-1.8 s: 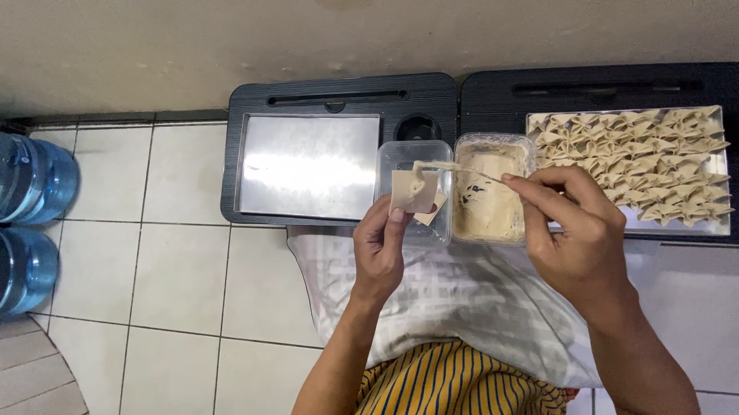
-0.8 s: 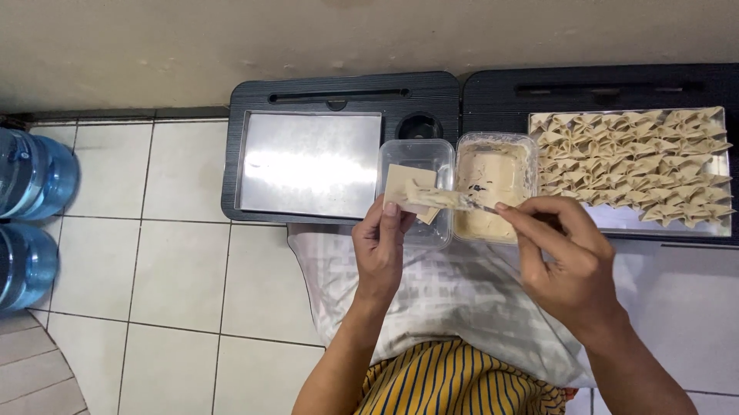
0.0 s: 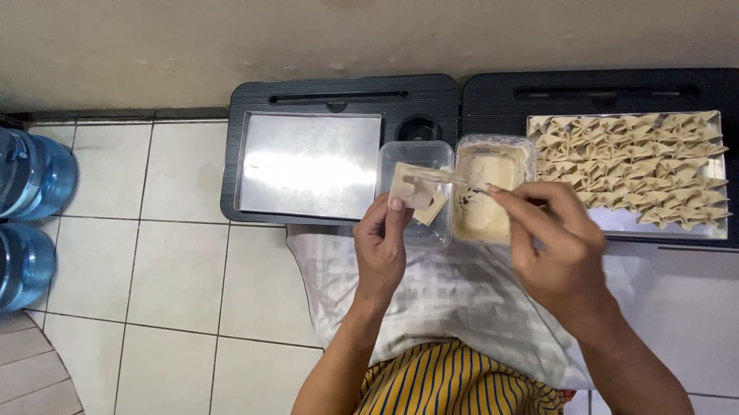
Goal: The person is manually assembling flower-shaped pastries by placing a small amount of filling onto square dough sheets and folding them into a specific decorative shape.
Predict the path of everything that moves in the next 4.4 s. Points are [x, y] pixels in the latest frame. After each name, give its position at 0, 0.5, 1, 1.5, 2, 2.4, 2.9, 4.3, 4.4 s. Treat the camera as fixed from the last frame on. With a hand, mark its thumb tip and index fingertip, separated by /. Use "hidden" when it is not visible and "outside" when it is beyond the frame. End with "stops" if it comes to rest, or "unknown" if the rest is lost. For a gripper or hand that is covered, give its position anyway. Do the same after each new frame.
square dough sheet: [413, 187] [400, 181] [397, 186] [400, 186] [407, 190] [406, 191] [403, 194] [428, 207] [432, 210]
metal fork: [482, 190] [457, 207] [494, 197] [485, 196] [473, 200] [477, 193] [483, 189] [529, 190] [527, 190]
left hand: [399, 202]/[418, 205] [387, 196]/[413, 187] [379, 202]/[406, 191] [386, 203]/[407, 193] [385, 201]/[404, 183] [383, 203]/[402, 189] [387, 198]/[412, 210] [406, 210]/[417, 200] [412, 214]/[424, 203]
right hand: [518, 212]/[496, 192] [486, 222]/[465, 210] [538, 216]/[509, 197] [508, 210]/[490, 192] [490, 199]/[472, 199] [492, 192]/[477, 190] [492, 191]/[480, 187] [546, 203]/[533, 194] [545, 200]/[528, 192]

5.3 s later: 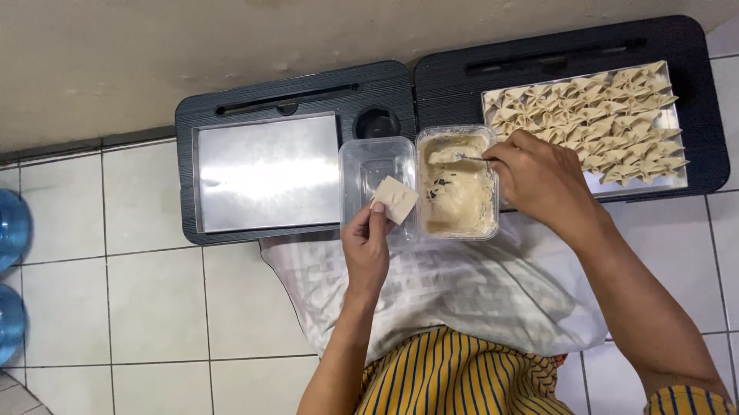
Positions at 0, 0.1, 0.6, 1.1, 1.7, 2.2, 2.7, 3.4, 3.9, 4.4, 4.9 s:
square dough sheet: [395, 199] [395, 200] [394, 195] [393, 196] [392, 191] [395, 188] [377, 187] [373, 187] [371, 190] stops
metal fork: [485, 159] [486, 155] [501, 152] [514, 154] [532, 143] [481, 187] [476, 187] [473, 190] [464, 197] [471, 204] [477, 191]
left hand: [378, 206]/[387, 196] [378, 206]/[388, 194] [378, 202]/[389, 193] [377, 202]/[390, 194] [377, 201]/[390, 189] [380, 201]/[397, 191] [360, 205]/[381, 189] [360, 210]/[377, 190] [359, 211]/[374, 187] [357, 212]/[378, 193] [366, 215]/[382, 193]
right hand: [496, 167]/[493, 162] [496, 160]/[493, 157] [526, 147]/[515, 145] [539, 161]/[528, 156] [571, 160]/[556, 145] [502, 199]/[485, 188] [507, 198]/[495, 183] [521, 199]/[481, 193] [509, 202]/[479, 196] [518, 213]/[478, 207] [523, 199]/[494, 185]

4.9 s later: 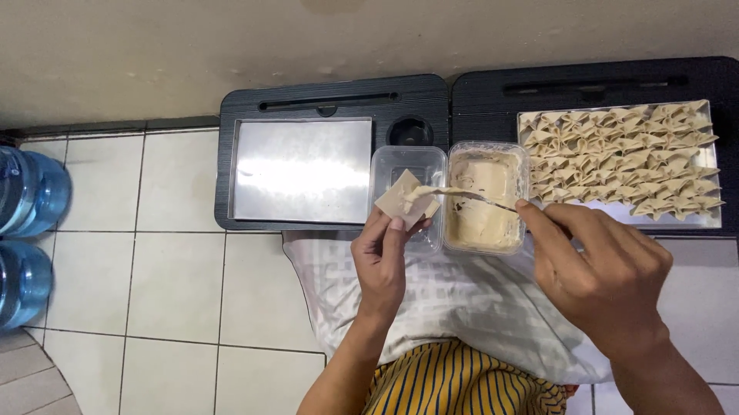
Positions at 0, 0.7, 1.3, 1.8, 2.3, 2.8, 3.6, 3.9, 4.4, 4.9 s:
square dough sheet: [404, 199] [405, 201] [417, 210] [409, 208] [406, 205] [411, 208] [406, 204] [419, 209] [410, 208] [405, 209]
left hand: [400, 220]/[418, 201] [398, 221]/[416, 207] [413, 229]/[428, 210] [390, 222]/[416, 212] [388, 222]/[413, 217] [396, 220]/[422, 213] [394, 226]/[414, 208] [409, 228]/[432, 215] [393, 225]/[419, 217] [389, 224]/[417, 217]
right hand: [559, 223]/[532, 205] [557, 233]/[522, 222] [572, 226]/[539, 209] [565, 228]/[534, 214] [564, 226]/[535, 213] [570, 231]/[537, 209] [572, 218]/[539, 207] [575, 228]/[540, 208] [569, 223]/[539, 211] [564, 221]/[536, 212]

